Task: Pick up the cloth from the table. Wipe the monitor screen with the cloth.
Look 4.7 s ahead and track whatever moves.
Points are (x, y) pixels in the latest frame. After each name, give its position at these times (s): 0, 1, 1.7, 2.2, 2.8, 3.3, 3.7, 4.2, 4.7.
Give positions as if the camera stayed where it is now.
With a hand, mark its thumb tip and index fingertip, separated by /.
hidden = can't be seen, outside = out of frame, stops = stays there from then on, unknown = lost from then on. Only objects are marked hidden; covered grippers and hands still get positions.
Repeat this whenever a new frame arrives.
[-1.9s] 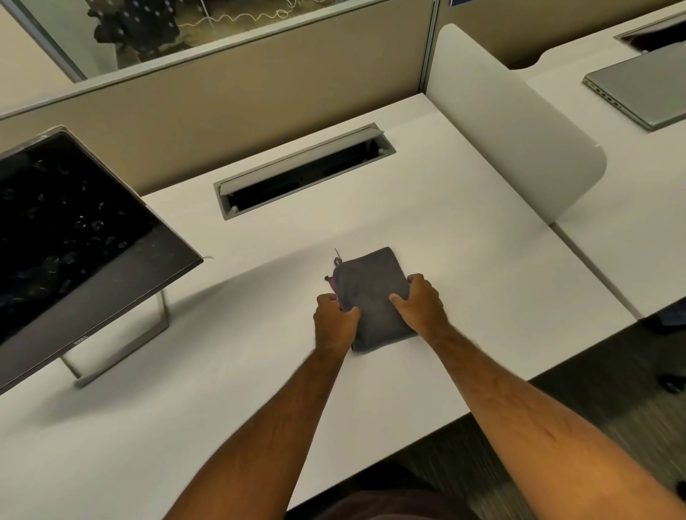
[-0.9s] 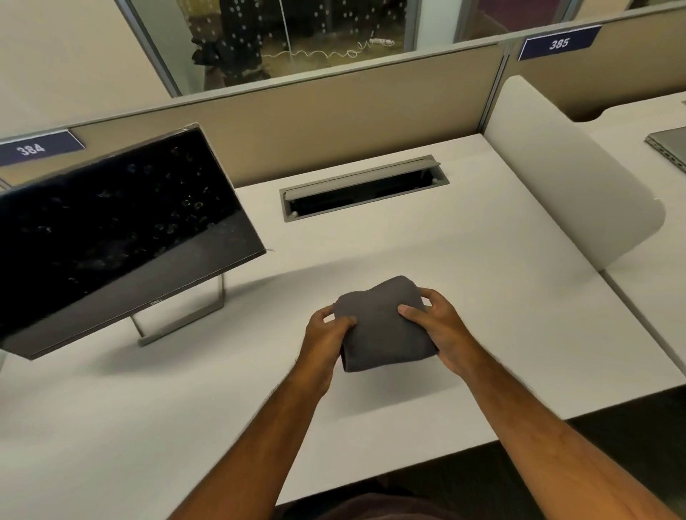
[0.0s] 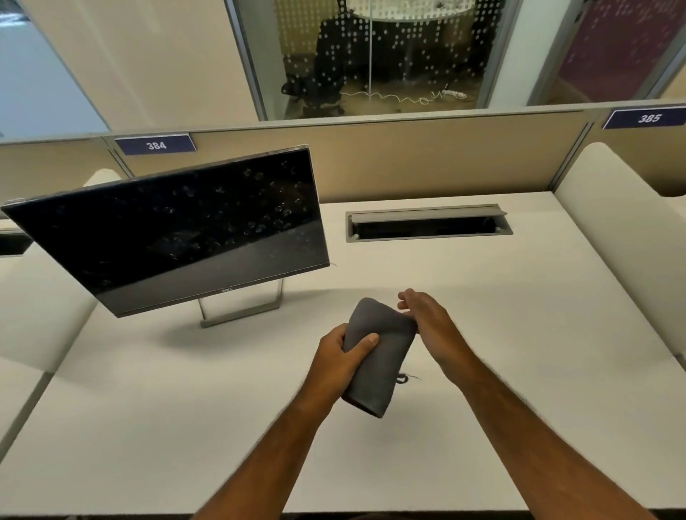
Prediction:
grey cloth with pink trim: (378, 355) (245, 256) outside outside (19, 165) (28, 196) (96, 186) (193, 165) (84, 186)
left hand: (375, 333)/(368, 328) (212, 269)/(197, 247) (38, 231)/outside (45, 229)/(6, 202) (46, 229)/outside (49, 230)/outside (58, 222)/(19, 190) (64, 211)/(37, 186) (74, 218)/(41, 187)
right hand: (408, 291)/(395, 298) (251, 232)/(258, 222) outside (6, 209)/outside (40, 166)/(29, 161) (46, 197)/(14, 188) (120, 185)/(85, 173) (208, 165)/(179, 159) (75, 207)/(46, 187)

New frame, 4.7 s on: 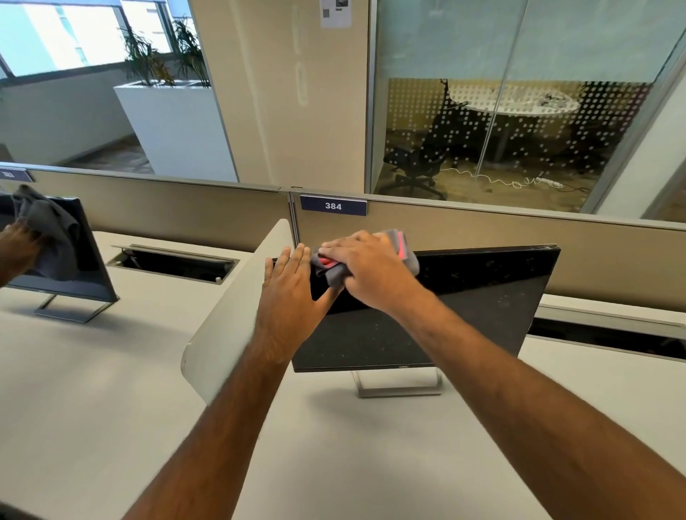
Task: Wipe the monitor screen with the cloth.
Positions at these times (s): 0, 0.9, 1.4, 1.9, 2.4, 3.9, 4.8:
grey cloth with pink trim: (364, 256) (363, 255) (427, 256) (420, 256) (520, 252) (562, 269) (590, 304)
left hand: (339, 281)/(306, 246) (344, 286)/(312, 248) (342, 285)/(311, 246) (386, 286)/(351, 242) (392, 281)/(350, 244) (469, 277)/(431, 243) (470, 278)/(431, 244)
right hand: (344, 272)/(323, 250) (337, 267)/(326, 253) (417, 267)/(397, 249) (404, 272)/(384, 245) (504, 266)/(483, 244) (577, 282)/(569, 244) (593, 300)/(600, 277)

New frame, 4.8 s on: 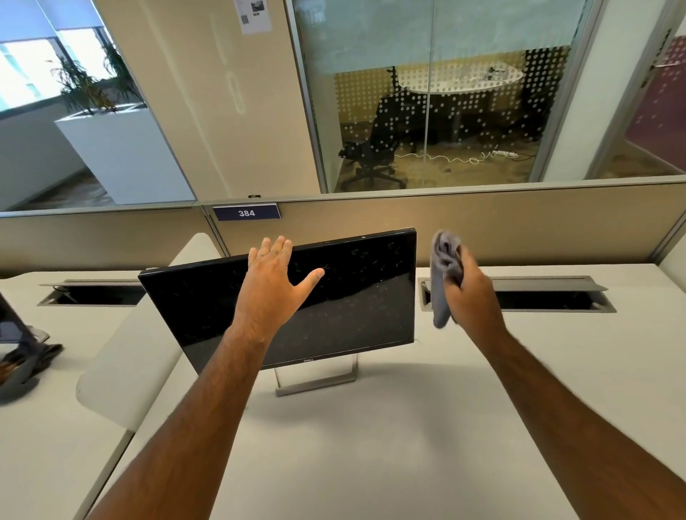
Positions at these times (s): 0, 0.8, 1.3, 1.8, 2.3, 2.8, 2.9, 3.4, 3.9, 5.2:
grey cloth with pink trim: (445, 276) (411, 257) (411, 282) (380, 295) (361, 266) (375, 256) (355, 267) (351, 267) (355, 280) (306, 293)
left hand: (318, 269)/(287, 241) (314, 270)/(287, 241) (313, 270)/(286, 240) (311, 271)/(285, 239) (312, 271)/(285, 240) (312, 271)/(284, 239) (312, 271)/(285, 239) (299, 274)/(283, 238) (292, 277)/(283, 237) (233, 290)/(215, 256)
right hand: (444, 271)/(451, 248) (420, 272)/(408, 244) (408, 299)/(396, 277) (388, 314)/(373, 291) (370, 277)/(354, 257) (387, 261)/(373, 245) (370, 273)/(354, 254) (364, 274)/(349, 254) (367, 290)/(353, 268) (321, 302)/(303, 278)

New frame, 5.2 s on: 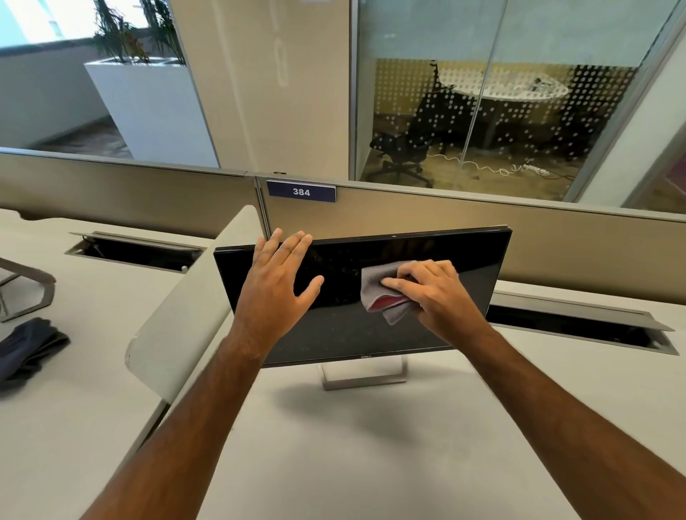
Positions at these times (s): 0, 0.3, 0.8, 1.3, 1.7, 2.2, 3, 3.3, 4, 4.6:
grey cloth with pink trim: (390, 291) (370, 267) (385, 273) (373, 292) (338, 275) (349, 273) (337, 274) (311, 293) (302, 304) (283, 306)
left hand: (319, 276)/(304, 236) (321, 276)/(305, 236) (322, 275)/(307, 236) (294, 273)/(285, 234) (278, 272)/(264, 241) (272, 276)/(262, 244) (247, 261)/(260, 243) (245, 256)/(259, 242) (214, 260)/(228, 237) (218, 277)/(210, 248)
right hand: (404, 302)/(391, 274) (385, 278)/(372, 250) (396, 283)/(383, 256) (386, 309)/(369, 279) (351, 287)/(335, 255) (363, 287)/(345, 253) (350, 286)/(330, 253) (326, 313)/(303, 277) (319, 316)/(292, 284) (301, 320)/(273, 289)

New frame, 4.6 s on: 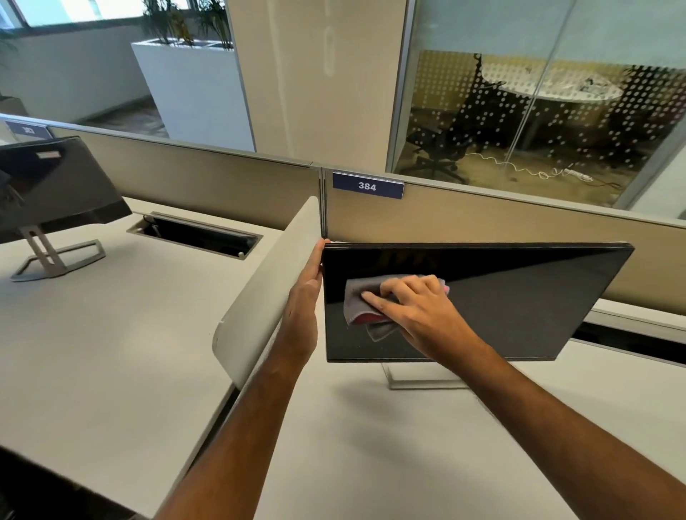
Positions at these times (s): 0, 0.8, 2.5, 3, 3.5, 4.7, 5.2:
grey cloth with pink trim: (379, 305) (363, 303) (358, 291) (388, 316) (392, 318) (447, 293) (488, 306)
left hand: (324, 272)/(317, 241) (322, 281)/(321, 255) (327, 291)/(337, 281) unknown
right hand: (395, 321)/(373, 287) (372, 317)/(353, 282) (364, 313)/(349, 284) (385, 334)/(370, 307) (391, 339)/(373, 307) (450, 310)/(434, 279) (489, 326)/(473, 293)

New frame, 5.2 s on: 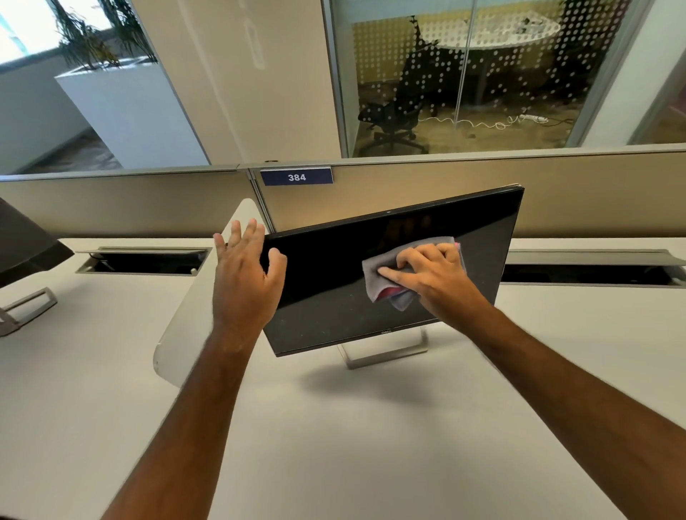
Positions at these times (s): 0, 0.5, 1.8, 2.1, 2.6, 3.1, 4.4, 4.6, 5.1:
grey cloth with pink trim: (404, 272) (386, 287) (422, 278) (459, 261) (460, 278) (482, 264) (494, 260) (495, 286) (486, 276)
left hand: (274, 248)/(262, 224) (312, 246)/(302, 217) (397, 220)/(391, 202) (398, 220)/(393, 203) (395, 224)/(392, 204) (399, 224)/(393, 204) (396, 222)/(394, 204) (398, 223)/(395, 205) (410, 223)/(394, 206)
right hand: (410, 291)/(386, 263) (390, 315)/(364, 285) (422, 301)/(400, 277) (460, 274)/(446, 254) (464, 295)/(449, 272) (480, 277)/(471, 259) (504, 278)/(496, 251) (504, 299)/(493, 274) (493, 294)/(480, 266)

